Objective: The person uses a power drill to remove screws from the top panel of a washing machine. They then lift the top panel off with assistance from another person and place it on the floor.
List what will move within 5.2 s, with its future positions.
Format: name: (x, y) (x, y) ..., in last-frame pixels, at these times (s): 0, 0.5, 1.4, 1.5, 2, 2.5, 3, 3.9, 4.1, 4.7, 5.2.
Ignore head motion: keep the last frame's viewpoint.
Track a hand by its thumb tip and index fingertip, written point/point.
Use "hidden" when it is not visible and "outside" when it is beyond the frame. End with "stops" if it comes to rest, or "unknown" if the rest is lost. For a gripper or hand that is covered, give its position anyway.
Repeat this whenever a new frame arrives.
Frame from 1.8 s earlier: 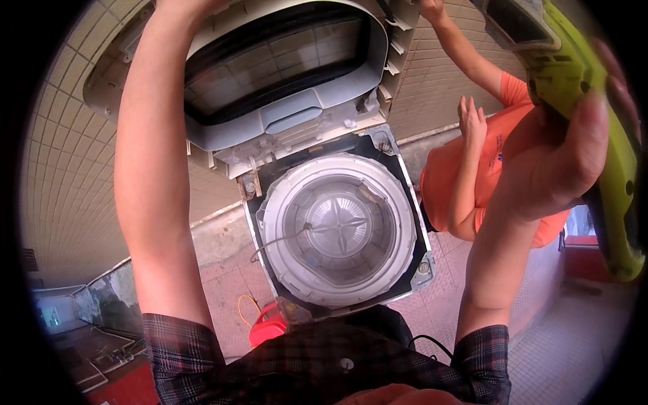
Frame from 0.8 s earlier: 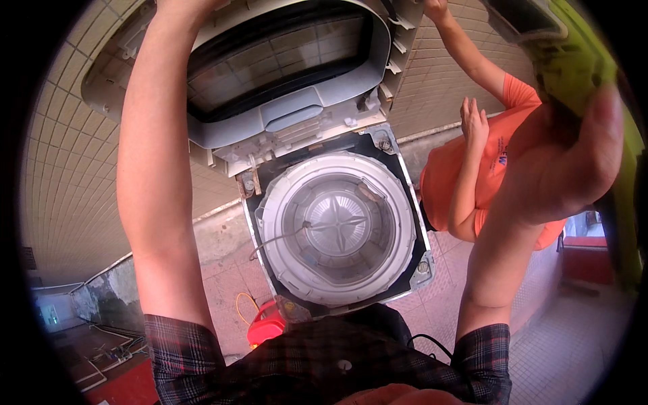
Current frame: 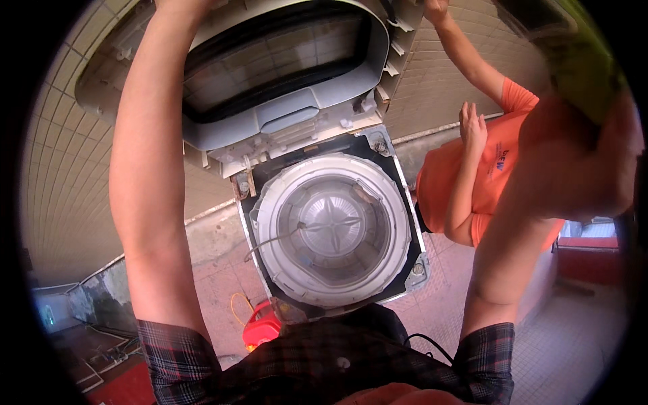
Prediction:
lime green cordless drill: (579, 56) (609, 122) (438, 321) (435, 324) (419, 321) (423, 311) (420, 321) (417, 315) (412, 318) (422, 326) (405, 323)
left hand: outside outside (356, 21)/outside (361, 20)/outside (372, 25)/outside (371, 9)/(381, 6) outside outside outside (392, 40)/(390, 34) (322, 318)/(326, 314)
right hand: (606, 98)/(595, 58) (605, 120)/(581, 50) (431, 340)/(450, 323) (429, 345)/(445, 328) (413, 336)/(425, 320) (419, 324)/(430, 309) (413, 334)/(425, 319) (409, 328)/(422, 312) (405, 331)/(416, 314) (418, 336)/(427, 321) (402, 335)/(412, 317)

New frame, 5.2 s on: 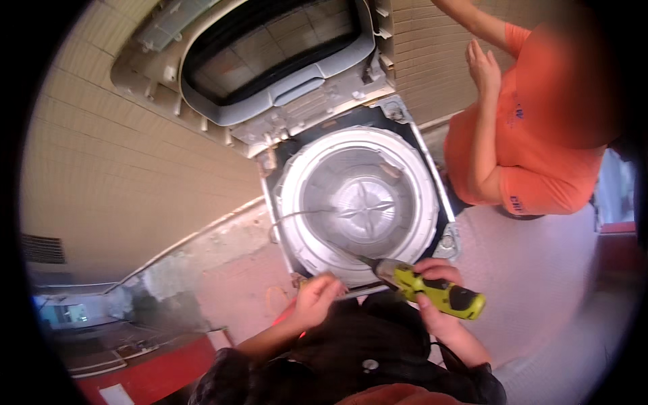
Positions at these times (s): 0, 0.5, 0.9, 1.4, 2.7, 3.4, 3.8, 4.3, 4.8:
lime green cordless drill: (417, 283) (279, 299) (265, 293) (278, 285) (289, 288) (274, 288) (319, 328) (315, 344) (294, 365)
left hand: (335, 287)/(342, 285) (246, 290)/(280, 271) (238, 287)/(257, 277) (257, 283)/(267, 276) (272, 285)/(278, 280) (247, 287)/(261, 275) (294, 335)/(312, 319) (345, 354)/(348, 350) (371, 373)/(377, 371)
right hand: (414, 299)/(426, 276) (287, 325)/(262, 286) (321, 59)/(351, 38) outside outside (295, 174)/(282, 136) (313, 343)/(299, 321) (319, 349)/(306, 340) (301, 367)/(286, 363)

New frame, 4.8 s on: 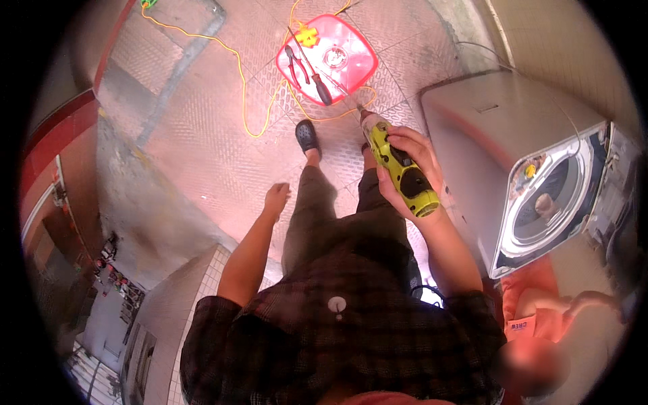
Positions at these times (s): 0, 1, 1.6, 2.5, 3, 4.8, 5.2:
lime green cordless drill: (393, 159) (350, 98) (344, 106) (421, 227) (471, 252) (550, 330) (601, 304)
left hand: (287, 183)/(288, 184) (292, 231)/(292, 232) (287, 216)/(286, 215) (320, 89)/(330, 83) (342, 105)/(350, 106) unknown
right hand: (381, 167)/(393, 140) (344, 106)/(345, 81) (335, 116)/(337, 90) (400, 257)/(431, 228) (462, 278)/(486, 246) (532, 349)/(550, 328) (587, 317)/(594, 306)

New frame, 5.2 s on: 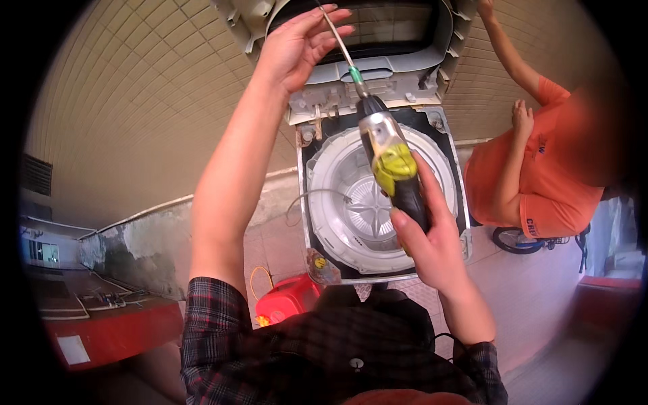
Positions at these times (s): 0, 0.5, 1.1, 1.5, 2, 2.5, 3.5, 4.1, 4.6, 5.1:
lime green cordless drill: (392, 160) (337, 92) (342, 99) (368, 149) (383, 163) (417, 196) (395, 157) (367, 148) (353, 130) (362, 113)
left hand: (312, 11)/(329, 10) outside outside (291, 1)/outside outside outside outside outside stops
right hand: (394, 216)/(413, 161) (339, 145)/(364, 89) (341, 151)/(370, 100) (355, 185)/(389, 139) (367, 197)/(409, 154) (424, 243)/(428, 188) (373, 186)/(416, 146) (334, 175)/(391, 144) (324, 154)/(377, 127) (332, 136)/(395, 108)

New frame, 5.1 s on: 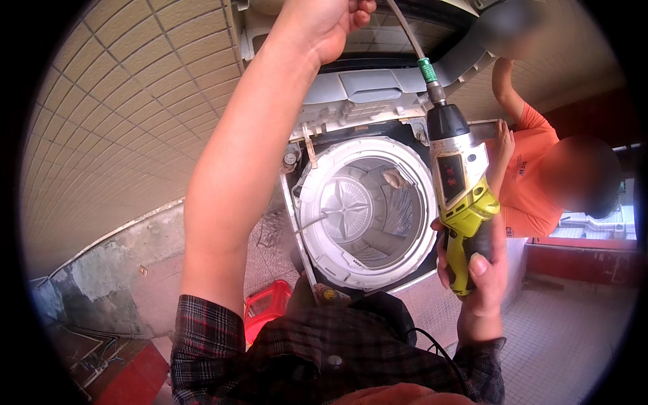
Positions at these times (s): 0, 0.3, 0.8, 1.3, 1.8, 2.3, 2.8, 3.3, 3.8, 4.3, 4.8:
lime green cordless drill: (467, 202) (513, 192) (533, 196) (530, 193) (530, 192) (532, 188) (522, 181) (515, 186) (374, 328) (348, 350) (304, 371)
left hand: outside outside outside outside outside outside outside (363, 152)/(371, 125) (322, 322)/(338, 313) (323, 360)/(325, 349) (310, 362)/(314, 348)
right hand: (479, 254)/(475, 185) (544, 245)/(524, 186) (559, 250)/(550, 186) (555, 248)/(549, 183) (557, 244)/(548, 182) (555, 241)/(553, 179) (552, 245)/(537, 172) (517, 270)/(540, 178) (403, 333)/(382, 312) (350, 358)/(339, 344) (307, 374)/(294, 368)

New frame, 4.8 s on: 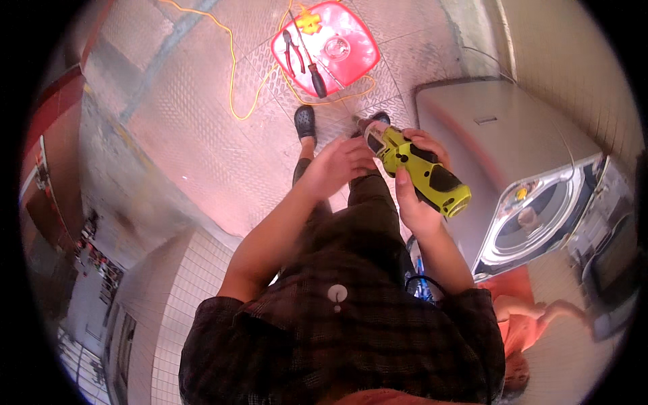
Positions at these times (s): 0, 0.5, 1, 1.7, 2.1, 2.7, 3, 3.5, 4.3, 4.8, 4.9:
lime green cordless drill: (410, 164) (381, 105) (374, 94) (364, 95) (358, 113) (369, 134) (367, 150) (389, 150) (383, 110) (374, 102) (373, 102)
left hand: (340, 138)/(368, 140) (282, 220)/(284, 222) (289, 226)/(289, 226) (288, 225)/(289, 225) (285, 224)/(284, 223) (307, 71)/(316, 72) (318, 47)/(327, 50) (328, 46)/(328, 44) (302, 155)/(300, 154) (302, 155)/(301, 153) (306, 151)/(305, 149)
right hand: (394, 169)/(415, 140) (366, 112)/(380, 82) (362, 101)/(372, 74) (354, 102)/(361, 75) (349, 121)/(355, 94) (356, 148)/(366, 121) (356, 169)/(366, 145) (375, 170)/(391, 144) (369, 117)/(382, 88) (359, 110)/(373, 80) (359, 109)/(371, 80)

